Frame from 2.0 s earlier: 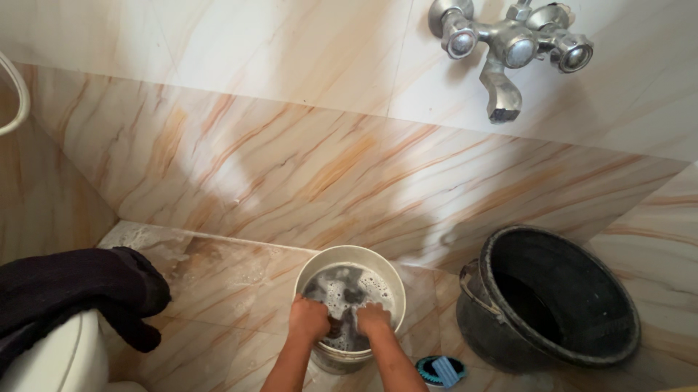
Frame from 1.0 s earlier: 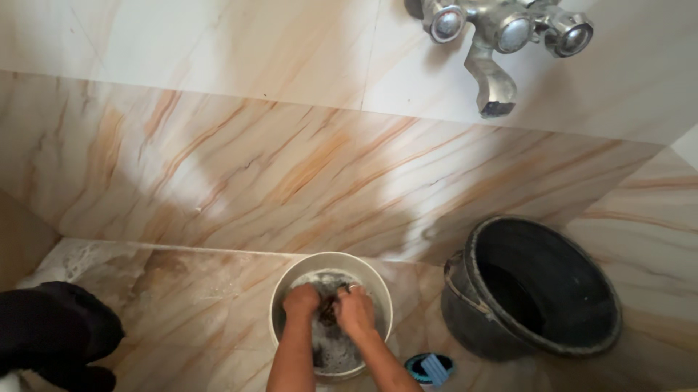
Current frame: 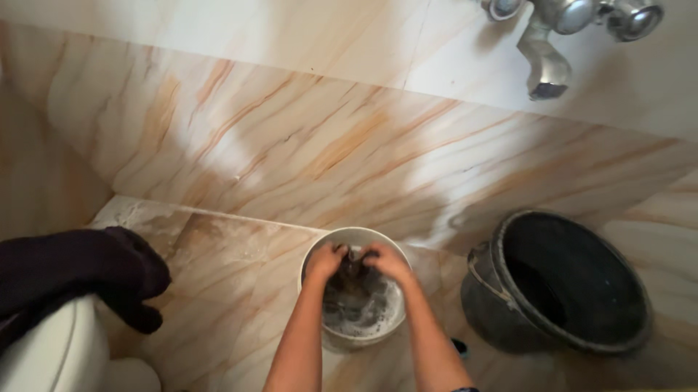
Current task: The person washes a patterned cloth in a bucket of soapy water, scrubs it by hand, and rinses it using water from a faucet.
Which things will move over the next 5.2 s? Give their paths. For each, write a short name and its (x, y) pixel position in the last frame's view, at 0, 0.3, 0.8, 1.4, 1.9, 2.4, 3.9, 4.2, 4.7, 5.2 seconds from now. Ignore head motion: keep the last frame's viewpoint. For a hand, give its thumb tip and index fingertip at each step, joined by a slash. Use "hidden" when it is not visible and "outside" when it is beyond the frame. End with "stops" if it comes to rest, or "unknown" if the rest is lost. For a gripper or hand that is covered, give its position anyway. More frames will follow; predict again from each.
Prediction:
dark patterned cloth: (349, 281) (364, 257) (367, 269) (363, 273) (360, 288) (364, 289) (356, 286) (352, 278) (358, 292) (362, 246)
left hand: (346, 247)/(337, 248) (374, 214)/(364, 210) (342, 252)/(337, 241) (358, 236)/(359, 234) (321, 281)/(321, 265) (316, 281)/(315, 280) (320, 285)/(318, 277) (317, 281)/(318, 275) (339, 287)/(321, 268) (375, 282)/(343, 236)
right hand: (364, 263)/(361, 253) (382, 234)/(381, 219) (394, 232)/(396, 226) (363, 262)/(370, 232) (360, 301)/(365, 283) (352, 303)/(357, 293) (358, 283)/(364, 272) (351, 282)/(351, 261) (356, 274)/(355, 273) (382, 222)/(372, 209)

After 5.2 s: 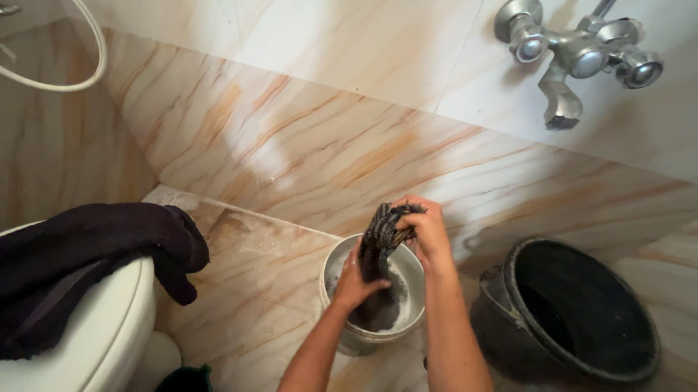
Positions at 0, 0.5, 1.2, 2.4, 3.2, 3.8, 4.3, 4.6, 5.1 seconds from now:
dark patterned cloth: (380, 250) (375, 253) (385, 236) (77, 242) (123, 239) stops
white bucket with green label: (372, 294) (372, 294) (372, 294) (372, 294) (368, 291) (367, 286) (375, 295) (381, 309) (373, 336)
left hand: (389, 284)/(362, 240) (362, 238)/(353, 223) (376, 198)/(386, 173) (7, 272)/outside (352, 350)/(349, 329) (350, 319)/(348, 320) (357, 343)/(361, 344) (369, 357)/(366, 359) (373, 376)/(374, 370)
right hand: (402, 224)/(394, 212) (420, 270)/(413, 254) (384, 306)/(384, 303) (385, 299)/(386, 298) (396, 293)/(397, 271) (402, 304)/(415, 284) (414, 327)/(422, 298) (423, 345)/(426, 317) (425, 344)/(413, 330)

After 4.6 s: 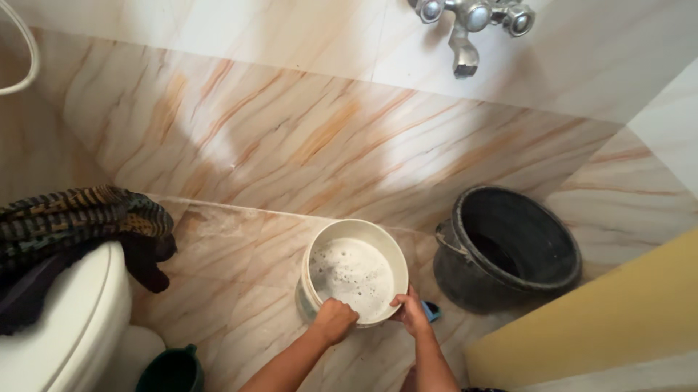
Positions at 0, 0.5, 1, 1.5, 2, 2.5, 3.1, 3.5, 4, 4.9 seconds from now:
white bucket with green label: (352, 275) (345, 299) (355, 288) (363, 280) (366, 275) (368, 276) (360, 274) (351, 277) (346, 274) (336, 274)
left hand: (348, 322)/(345, 324) (350, 334)/(351, 329) (372, 288)/(384, 284) (401, 276)/(404, 263) (409, 274)/(411, 260) (412, 274)/(412, 260) (399, 258)/(399, 244) (386, 252)/(383, 235) (383, 250)/(379, 235) (360, 237)/(352, 226)
right hand: (394, 302)/(395, 279) (394, 299)/(385, 291) (409, 287)/(402, 292) (424, 282)/(415, 287) (429, 278)/(415, 288) (432, 275)/(419, 288) (424, 251)/(415, 264) (410, 243)/(400, 254) (410, 235)/(402, 248) (374, 251)/(388, 247)

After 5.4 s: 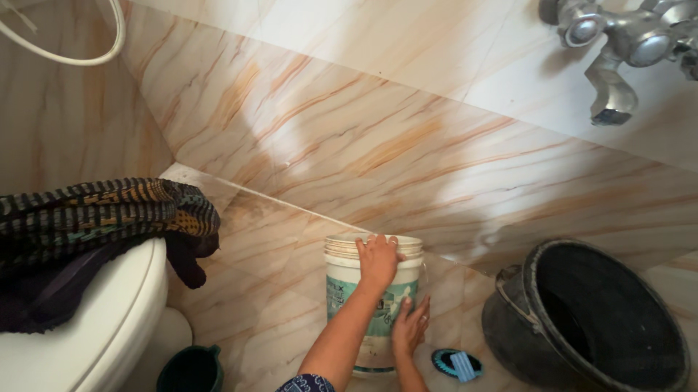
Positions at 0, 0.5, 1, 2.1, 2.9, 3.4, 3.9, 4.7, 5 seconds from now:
white bucket with green label: (372, 303) (345, 297) (331, 297) (389, 314) (353, 300) (325, 279) (326, 273) (382, 297) (369, 289)
left hand: (403, 254)/(394, 242) (356, 240)/(344, 233) (324, 242)/(313, 238) (428, 293)/(421, 285) (323, 243)/(314, 234) (300, 243)/(291, 252) (307, 252)/(284, 249) (403, 288)/(396, 283) (343, 269)/(327, 240)
right hand: (408, 300)/(429, 296) (381, 300)/(397, 292) (370, 293)/(386, 281) (438, 271)/(434, 279) (418, 260)/(416, 264) (351, 294)/(376, 270) (353, 279)/(373, 260) (433, 272)/(435, 277) (409, 293)/(407, 293)

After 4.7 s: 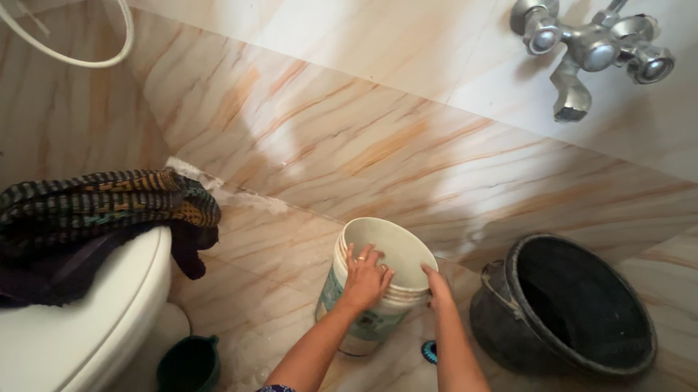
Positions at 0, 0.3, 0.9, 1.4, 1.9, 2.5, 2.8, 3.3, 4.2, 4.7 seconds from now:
white bucket with green label: (374, 285) (361, 279) (367, 276) (358, 257) (331, 275) (293, 233) (300, 220) (315, 244) (423, 271) (417, 264)
left hand: (392, 273)/(386, 270) (337, 260)/(321, 232) (324, 277)/(322, 246) (312, 261)/(310, 228) (359, 257)/(364, 235) (383, 233)/(375, 224) (397, 229)/(384, 214) (392, 224)/(386, 219) (390, 262)/(372, 242) (433, 308)/(425, 297)
right hand: (422, 263)/(425, 269) (400, 282)/(398, 284) (399, 302)/(395, 294) (389, 294)/(388, 276) (385, 299)/(401, 292) (337, 276)/(326, 272) (336, 279)/(327, 274) (372, 281)/(372, 276) (634, 51)/(661, 50) (628, 57)/(665, 46)

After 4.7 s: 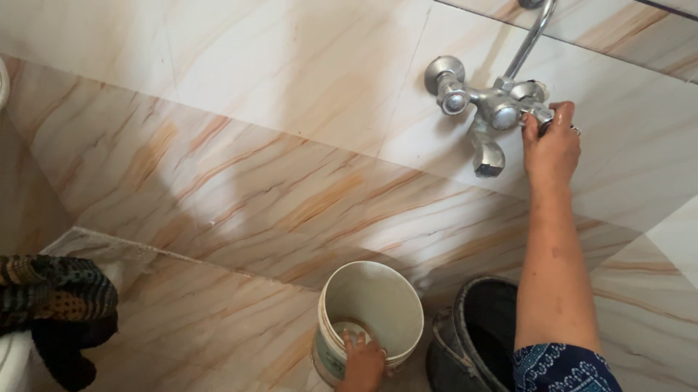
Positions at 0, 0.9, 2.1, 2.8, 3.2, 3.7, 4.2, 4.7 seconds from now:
white bucket with green label: (369, 321) (380, 326) (385, 325) stops
left hand: (390, 370)/(381, 358) (376, 369)/(379, 367) (376, 371)/(381, 363) (374, 368)/(380, 361) stops
right hand: (528, 117)/(554, 108) (524, 122)/(549, 108) (527, 121)/(550, 106) (528, 121)/(549, 105) (527, 119)/(549, 105) (526, 119)/(547, 106) (526, 119)/(546, 106) (522, 125)/(538, 107)

